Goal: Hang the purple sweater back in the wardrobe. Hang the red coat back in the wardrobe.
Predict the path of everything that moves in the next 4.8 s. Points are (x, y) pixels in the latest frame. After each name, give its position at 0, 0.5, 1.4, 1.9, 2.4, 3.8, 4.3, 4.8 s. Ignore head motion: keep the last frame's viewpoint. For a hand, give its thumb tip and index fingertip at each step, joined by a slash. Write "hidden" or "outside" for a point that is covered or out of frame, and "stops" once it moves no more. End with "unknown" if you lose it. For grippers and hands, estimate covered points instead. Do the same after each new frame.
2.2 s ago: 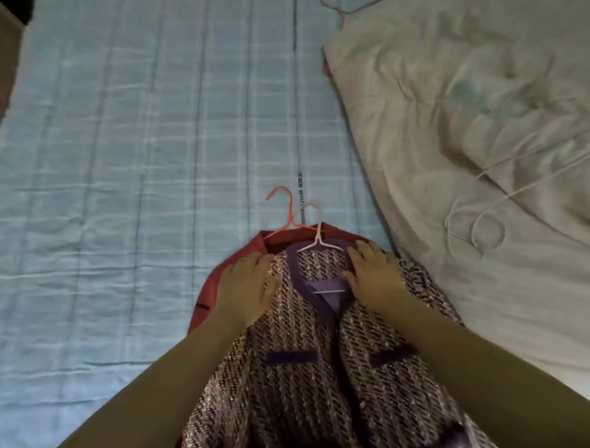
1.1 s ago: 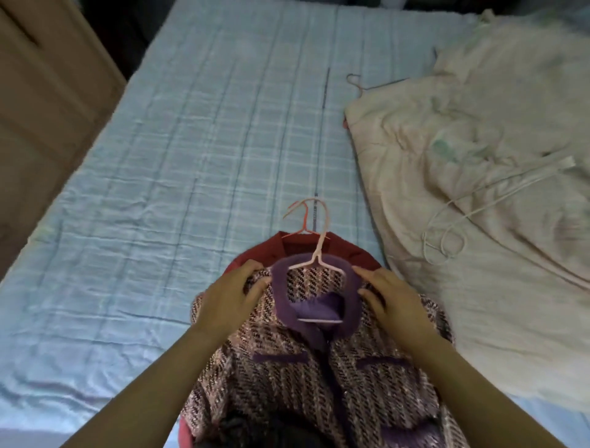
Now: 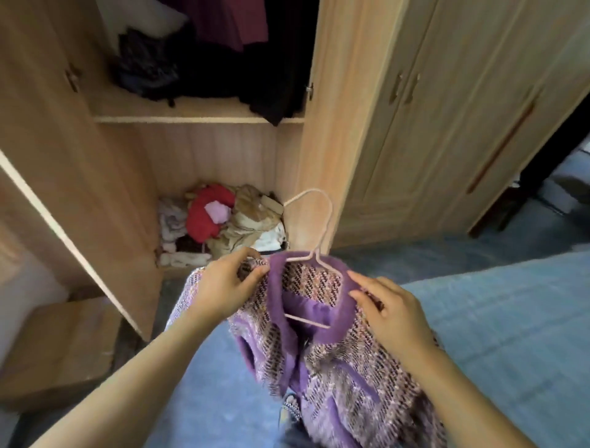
purple tweed sweater on a hanger: (318, 365) (228, 113) outside outside outside outside hidden hidden
left hand: (269, 268)/(261, 260) (195, 64)/(186, 64) outside outside outside (190, 33)/(191, 24) (300, 164)/(315, 160) (374, 282)/(393, 297)
right hand: (353, 292)/(349, 272) (264, 83)/(264, 71) outside outside outside (212, 44)/(221, 44) (307, 177)/(322, 185) (366, 304)/(372, 335)

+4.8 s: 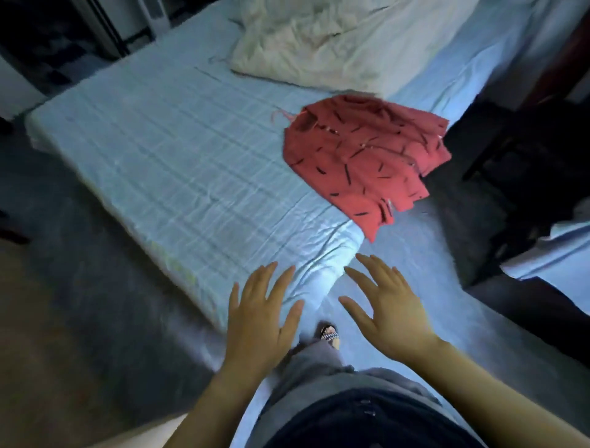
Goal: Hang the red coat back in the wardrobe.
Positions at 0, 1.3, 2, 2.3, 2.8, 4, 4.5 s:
red coat with black dashes on a hanger: (364, 157) (364, 157) (364, 157) (364, 157) (347, 172) (388, 117) (428, 215)
left hand: (300, 297)/(294, 270) (382, 90)/(369, 92) (330, 75)/(317, 83) (311, 89)/(300, 102) (290, 127)/(284, 136) (350, 76)/(349, 65) (502, 254)/(503, 256)
right hand: (342, 293)/(347, 277) (408, 78)/(404, 85) (351, 54)/(345, 64) (339, 75)/(340, 83) (312, 104)/(306, 104) (365, 29)/(351, 40) (442, 155)/(424, 167)

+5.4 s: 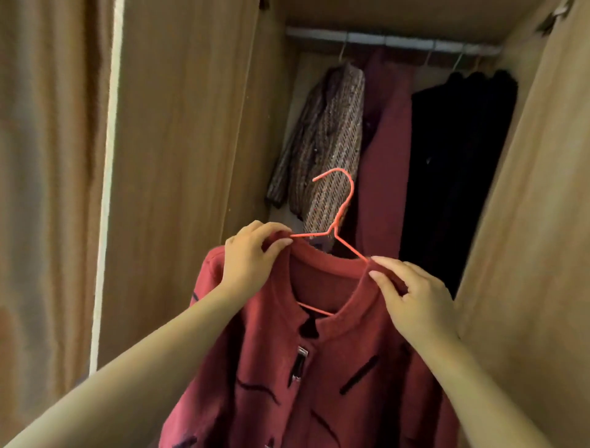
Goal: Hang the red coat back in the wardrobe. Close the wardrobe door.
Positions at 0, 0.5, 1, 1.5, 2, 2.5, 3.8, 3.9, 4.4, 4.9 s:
red coat with black dashes on a hanger: (304, 388) (309, 200) (317, 146) (306, 110) (296, 122) (290, 225) (290, 225) (290, 225) hidden hidden
left hand: (288, 238)/(288, 229) (302, 136)/(300, 135) (302, 101)/(301, 100) (309, 90)/(307, 84) (297, 114)/(297, 103) (289, 143)/(291, 134) (246, 322)/(238, 312) (230, 354)/(220, 343) outside outside
right hand: (373, 272)/(373, 258) (346, 148)/(348, 140) (343, 101)/(340, 97) (349, 53)/(346, 51) (323, 70)/(327, 65) (316, 126)/(325, 110) (272, 322)/(270, 319) (263, 349)/(260, 348) (108, 439)/(114, 426) (54, 405)/(84, 386)

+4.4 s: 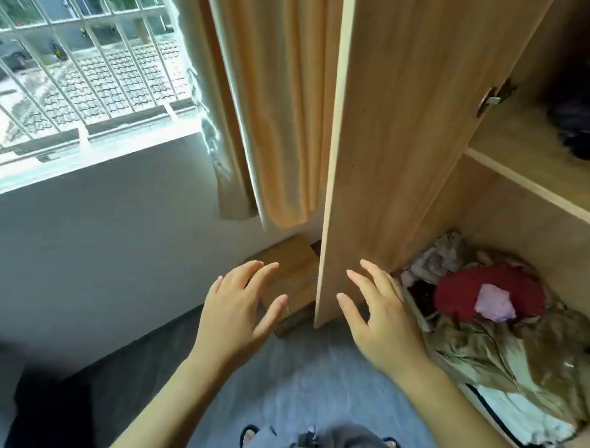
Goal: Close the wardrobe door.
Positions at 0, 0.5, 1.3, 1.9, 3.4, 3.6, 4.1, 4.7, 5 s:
wooden wardrobe door with gold handle: (406, 120) (406, 120) (430, 94) outside outside outside (589, 124) stops
left hand: (282, 293)/(276, 267) (249, 232)/(253, 214) (324, 152)/(344, 145) (466, 181)/(510, 163) outside outside outside outside outside
right hand: (341, 294)/(345, 272) (297, 231)/(321, 218) (335, 167)/(364, 154) (483, 251)/(551, 218) outside outside outside unknown

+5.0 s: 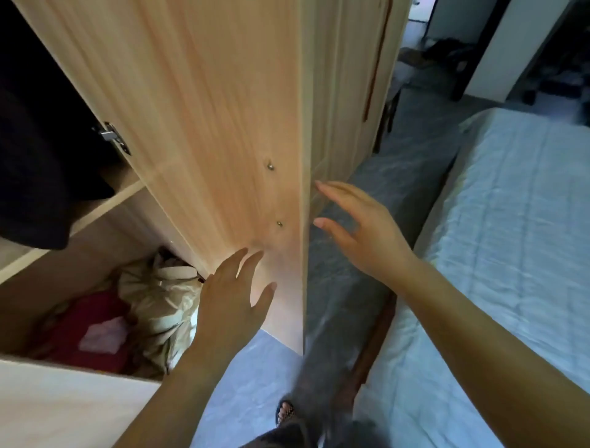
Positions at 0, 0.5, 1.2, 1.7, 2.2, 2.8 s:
wooden wardrobe door with gold handle: (217, 129) (208, 149) (34, 201) outside outside outside
left hand: (273, 283)/(260, 256) (262, 324)/(234, 300) (119, 370)/(98, 358) outside outside outside
right hand: (316, 219)/(317, 182) (287, 233)/(278, 211) (109, 330)/(59, 289) outside outside outside

